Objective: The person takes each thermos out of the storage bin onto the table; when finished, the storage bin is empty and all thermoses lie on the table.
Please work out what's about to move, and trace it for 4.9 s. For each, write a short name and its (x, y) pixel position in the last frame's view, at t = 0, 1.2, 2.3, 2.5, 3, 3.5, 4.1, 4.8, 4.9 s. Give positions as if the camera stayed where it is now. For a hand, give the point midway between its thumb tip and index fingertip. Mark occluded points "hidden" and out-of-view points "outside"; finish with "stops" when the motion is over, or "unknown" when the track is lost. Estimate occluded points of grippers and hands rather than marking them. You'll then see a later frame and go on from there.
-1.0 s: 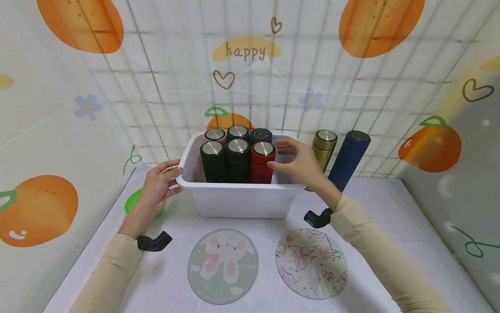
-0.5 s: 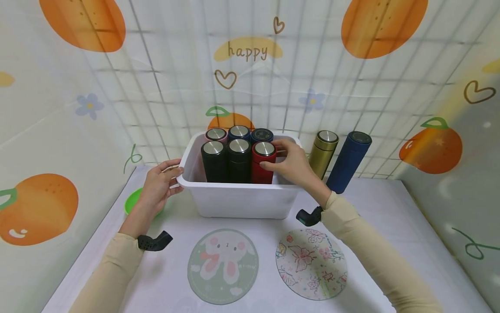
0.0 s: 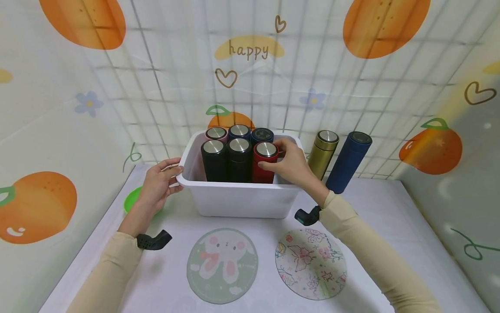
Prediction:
red thermos with steel cap: (264, 168) (267, 170) (273, 166) (273, 165) (275, 161) (279, 156) (290, 146) (315, 136) (319, 135)
right hand: (264, 155) (264, 159) (273, 151) (275, 149) (278, 145) (286, 138) (305, 123) (340, 113) (344, 113)

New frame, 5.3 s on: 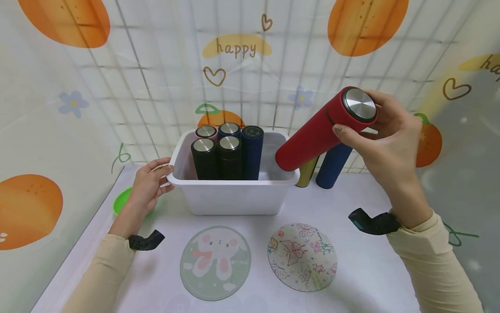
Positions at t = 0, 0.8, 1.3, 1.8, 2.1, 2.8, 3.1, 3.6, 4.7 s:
red thermos with steel cap: (320, 132) (346, 136) (357, 141) (363, 152) (369, 156) (376, 161) (379, 163) (378, 162) (370, 162)
right hand: (345, 110) (377, 115) (386, 124) (391, 132) (394, 137) (396, 142) (397, 142) (393, 142) (380, 141)

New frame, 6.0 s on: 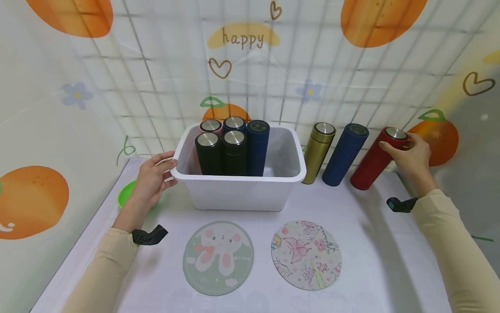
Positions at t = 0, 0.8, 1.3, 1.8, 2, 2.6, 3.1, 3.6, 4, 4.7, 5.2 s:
right hand: (390, 137) (399, 136) (414, 126) (414, 120) (407, 121) (384, 120) (355, 123) (336, 126) (324, 127) (302, 130) (286, 131)

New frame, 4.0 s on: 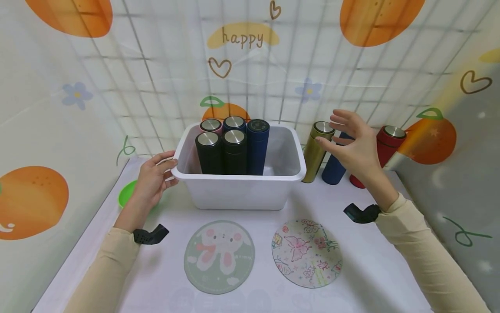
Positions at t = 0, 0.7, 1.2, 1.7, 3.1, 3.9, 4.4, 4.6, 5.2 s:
right hand: (323, 126) (302, 129) (286, 130) (275, 129) (258, 129) (259, 133) (257, 135) (257, 136) (261, 131)

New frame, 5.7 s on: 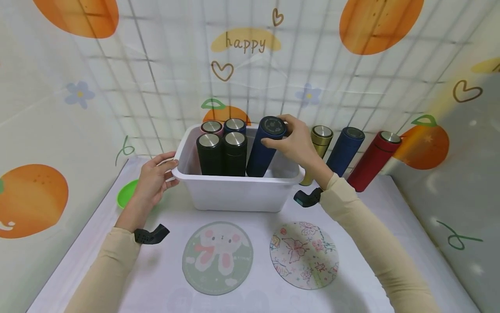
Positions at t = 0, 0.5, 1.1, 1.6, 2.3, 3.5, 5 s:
dark blue thermos with black cap: (263, 149) (270, 146) (281, 143) (294, 141) (331, 138) (377, 153) (394, 174)
right hand: (266, 130) (274, 128) (291, 125) (310, 124) (359, 123) (407, 144) (414, 158)

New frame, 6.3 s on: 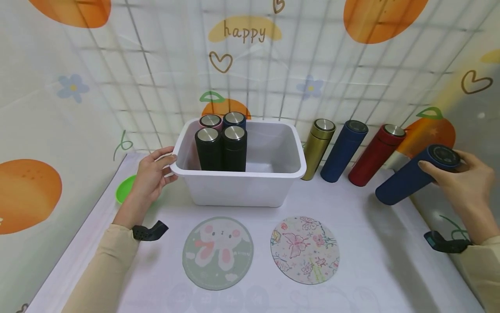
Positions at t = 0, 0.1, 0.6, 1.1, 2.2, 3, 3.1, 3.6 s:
dark blue thermos with black cap: (412, 177) (412, 175) (409, 169) (407, 166) (405, 160) stops
right hand: (431, 157) (429, 156) (426, 148) (423, 142) (423, 138) (434, 125) (439, 123) (451, 119)

